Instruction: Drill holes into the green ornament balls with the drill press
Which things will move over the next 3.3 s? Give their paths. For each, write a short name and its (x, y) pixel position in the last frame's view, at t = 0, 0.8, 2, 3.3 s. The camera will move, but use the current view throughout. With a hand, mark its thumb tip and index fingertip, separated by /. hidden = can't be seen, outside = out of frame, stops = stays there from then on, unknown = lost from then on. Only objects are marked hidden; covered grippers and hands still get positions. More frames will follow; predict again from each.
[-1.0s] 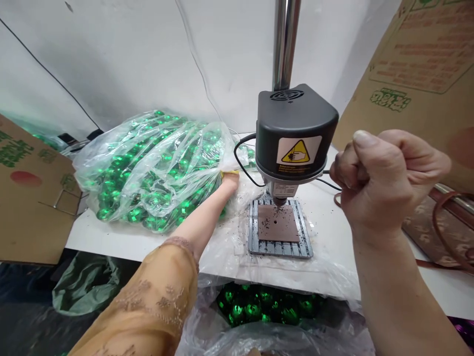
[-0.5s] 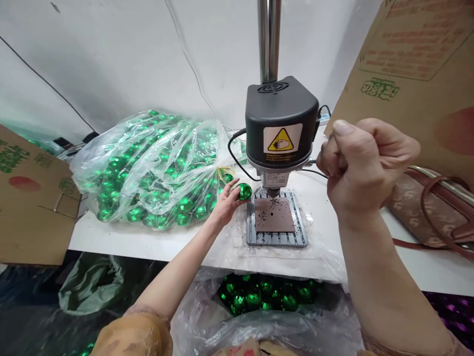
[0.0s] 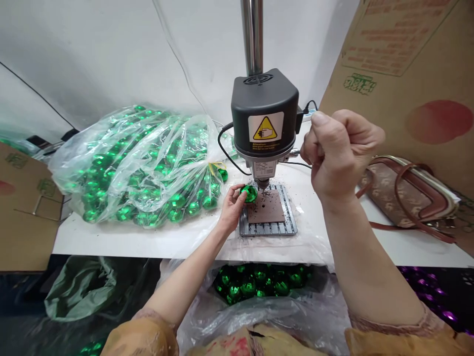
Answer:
shiny green ornament ball: (250, 194) (261, 198) (265, 201) (260, 282)
left hand: (247, 191)/(244, 186) (265, 203)/(257, 188) (271, 210)/(262, 194) (268, 300)/(269, 270)
right hand: (314, 114)/(327, 155) (321, 118)/(321, 154) (310, 165)/(327, 190) (310, 112)/(326, 150)

